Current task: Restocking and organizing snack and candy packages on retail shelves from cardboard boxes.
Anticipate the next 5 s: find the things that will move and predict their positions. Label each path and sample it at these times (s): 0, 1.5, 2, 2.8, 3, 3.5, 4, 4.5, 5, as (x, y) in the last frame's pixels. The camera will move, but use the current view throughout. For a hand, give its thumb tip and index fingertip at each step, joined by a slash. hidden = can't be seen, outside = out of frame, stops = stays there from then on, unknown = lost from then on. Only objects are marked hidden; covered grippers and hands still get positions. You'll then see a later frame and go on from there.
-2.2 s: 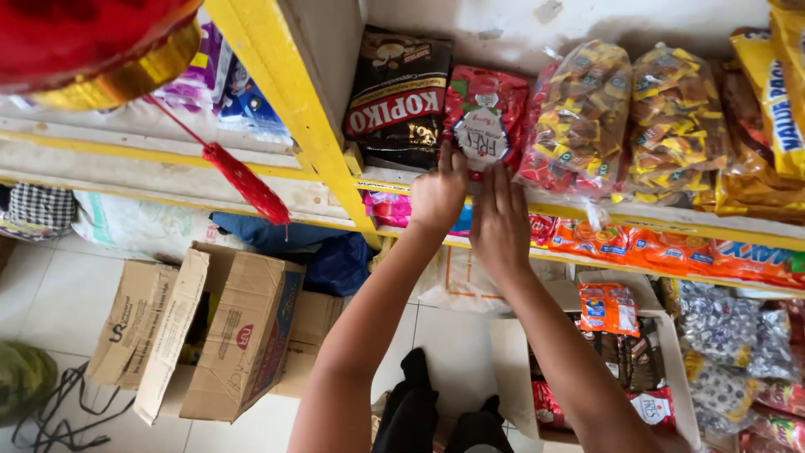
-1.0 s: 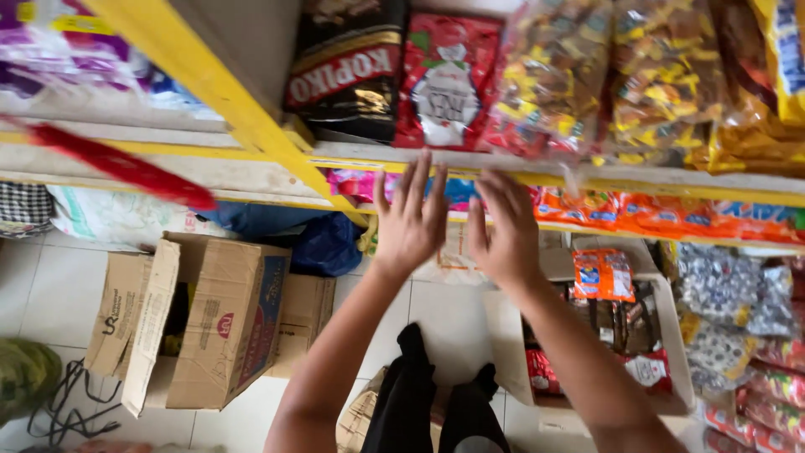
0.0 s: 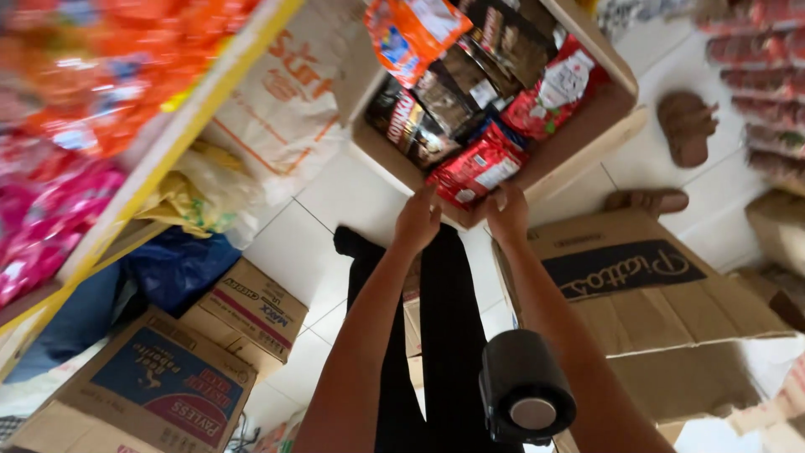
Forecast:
red Fres cherry mint candy bag: (477, 169) (491, 167) (415, 216) outside outside outside outside outside outside
left hand: (438, 206)/(434, 183) (463, 191)/(444, 164) (390, 278)/(367, 227) outside outside outside outside outside outside
right hand: (491, 197)/(501, 180) (502, 193)/(504, 176) (449, 286)/(446, 225) (39, 441)/outside outside outside outside outside outside

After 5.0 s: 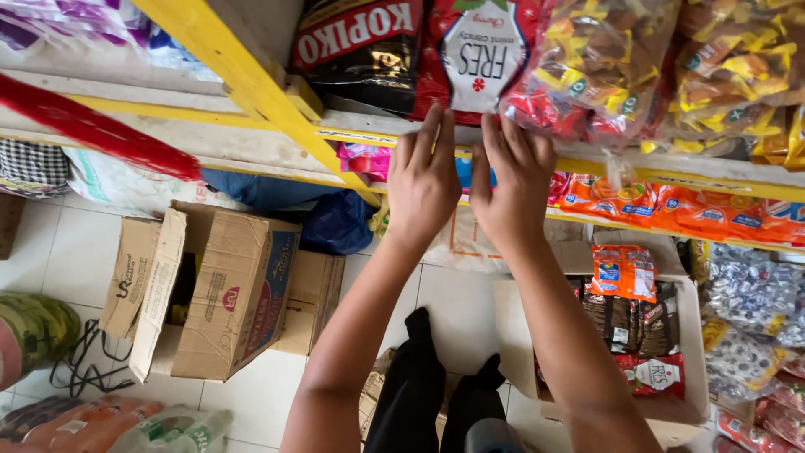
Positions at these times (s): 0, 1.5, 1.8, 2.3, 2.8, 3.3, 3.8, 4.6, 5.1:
red Fres cherry mint candy bag: (481, 53) hidden hidden hidden hidden hidden (427, 109) hidden hidden
red Fres cherry mint candy bag: hidden (580, 325) (586, 328) (609, 344) (627, 355) (606, 321) (436, 236) (415, 73) (417, 55)
left hand: (449, 154)/(448, 112) (552, 330)/(562, 308) (562, 323)/(569, 309) (605, 348)/(592, 333) (580, 360)/(576, 331) (556, 363)/(546, 305) (421, 309)/(382, 246) (401, 124)/(371, 75) (400, 142)/(400, 107)
right hand: (482, 150)/(490, 115) (582, 342)/(596, 334) (571, 338)/(582, 332) (592, 349)/(602, 342) (625, 393)/(636, 367) (602, 375)/(606, 345) (479, 291)/(477, 250) (459, 168)/(482, 139) (450, 151)/(443, 114)

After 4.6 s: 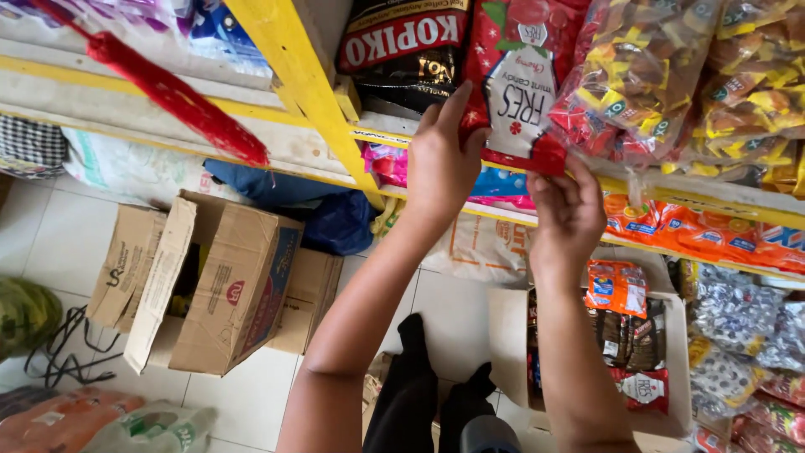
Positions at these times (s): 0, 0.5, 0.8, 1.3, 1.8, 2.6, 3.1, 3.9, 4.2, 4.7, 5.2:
red Fres cherry mint candy bag: (522, 82) (528, 63) (542, 57) (537, 65) hidden hidden hidden hidden hidden hidden hidden
blue Fres mint candy bag: (549, 344) (549, 344) (549, 344) (549, 344) (549, 344) (549, 344) (544, 348) (567, 378) (573, 368) (554, 347) (495, 326)
left hand: (488, 135)/(470, 79) (479, 153)/(488, 116) (492, 133)/(495, 112) (496, 162)/(509, 125) (580, 297)/(594, 283) (567, 367)/(570, 350) (568, 355)/(566, 324) (573, 383)/(582, 360) (581, 377)/(582, 350) (552, 408)/(533, 342) (486, 414)/(452, 342)
right hand: (539, 185)/(565, 158) (534, 167)/(539, 128) (541, 151)/(546, 116) (552, 189)/(574, 160) (633, 327)/(661, 314) (580, 384)/(588, 384) (582, 364)/(588, 366) (620, 380)/(621, 379) (613, 407)/(615, 383) (596, 410)/(607, 360) (543, 404)/(551, 337)

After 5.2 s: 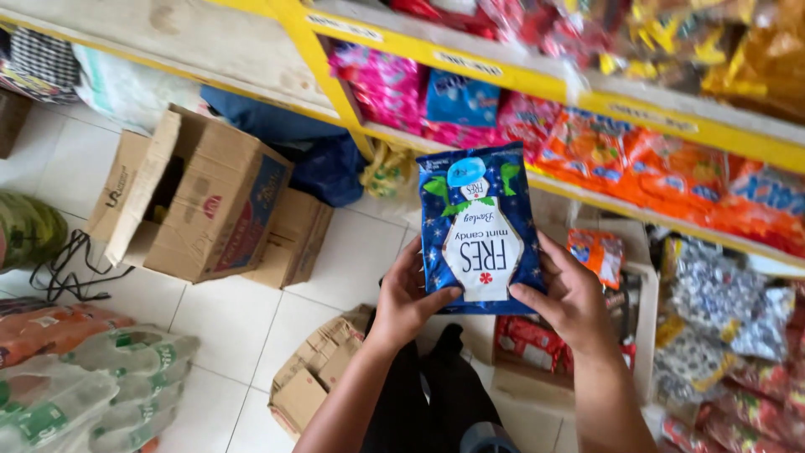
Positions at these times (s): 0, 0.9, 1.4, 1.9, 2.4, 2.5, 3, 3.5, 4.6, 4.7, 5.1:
blue Fres mint candy bag: (479, 229) outside outside outside outside stops
red Fres cherry mint candy bag: (627, 364) (627, 364) (627, 364) (627, 364) (627, 364) (627, 364) (627, 364) (627, 364) (599, 332) (599, 345) (588, 360)
left hand: (458, 291)/(433, 230) (394, 23)/outside (430, 19)/outside (446, 12)/outside (448, 83)/(449, 39) (473, 132)/(486, 101) (554, 297)/(567, 285) (571, 330)/(577, 313) (572, 342)/(576, 332) (564, 356)/(573, 342) (550, 309)/(552, 322)
right hand: (515, 287)/(530, 228) (439, 91)/(456, 45) (473, 48)/outside (494, 41)/outside (501, 118)/(511, 82) (525, 156)/(544, 127) (590, 332)/(618, 323) (589, 359)/(601, 354) (598, 330)/(601, 335) (594, 337)/(598, 339) (597, 384)/(604, 365)

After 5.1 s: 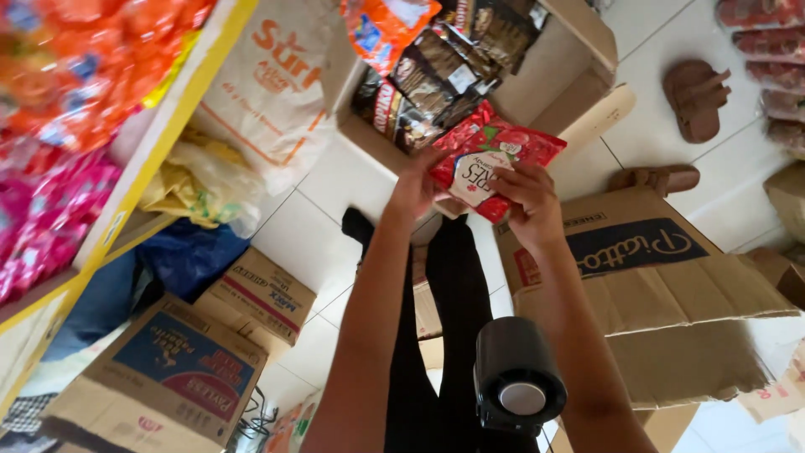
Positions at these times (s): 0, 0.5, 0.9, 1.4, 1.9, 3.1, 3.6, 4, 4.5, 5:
red Fres cherry mint candy bag: (494, 166) (432, 170) (359, 199) (35, 317) outside outside outside hidden hidden hidden
red Fres cherry mint candy bag: (463, 126) (463, 126) (463, 126) (463, 126) (463, 126) (463, 126) (463, 126) (463, 126) (463, 126) (477, 113)
left hand: (427, 149)/(449, 151) (409, 225)/(393, 180) (354, 300)/(312, 229) (125, 432)/(39, 389) outside outside outside (271, 210)/(256, 192) (468, 167)/(465, 146) (477, 148)/(449, 115)
right hand: (508, 194)/(493, 175) (494, 216)/(488, 188) (440, 256)/(436, 200) (194, 347)/(139, 288) outside outside outside (326, 197)/(316, 167) (511, 157)/(518, 141) (483, 137)/(482, 135)

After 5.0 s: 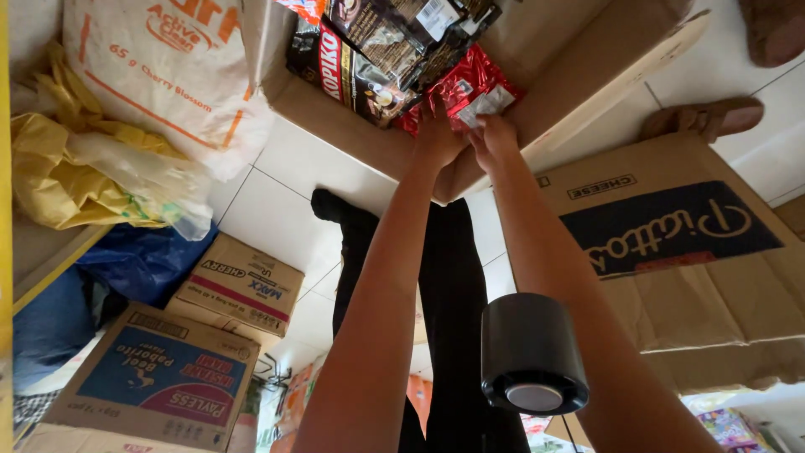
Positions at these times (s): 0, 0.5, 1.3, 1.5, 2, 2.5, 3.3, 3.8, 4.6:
red Fres cherry mint candy bag: (463, 98) (464, 109) (428, 204) (369, 242) outside outside outside hidden hidden
left hand: (469, 133)/(435, 92) (466, 167)/(449, 114) (406, 293)/(393, 221) (354, 332)/(330, 263) outside outside outside outside (271, 283)/(269, 256)
right hand: (478, 117)/(478, 113) (473, 121)/(478, 123) (471, 272)/(480, 214) (417, 324)/(420, 251) outside outside unknown

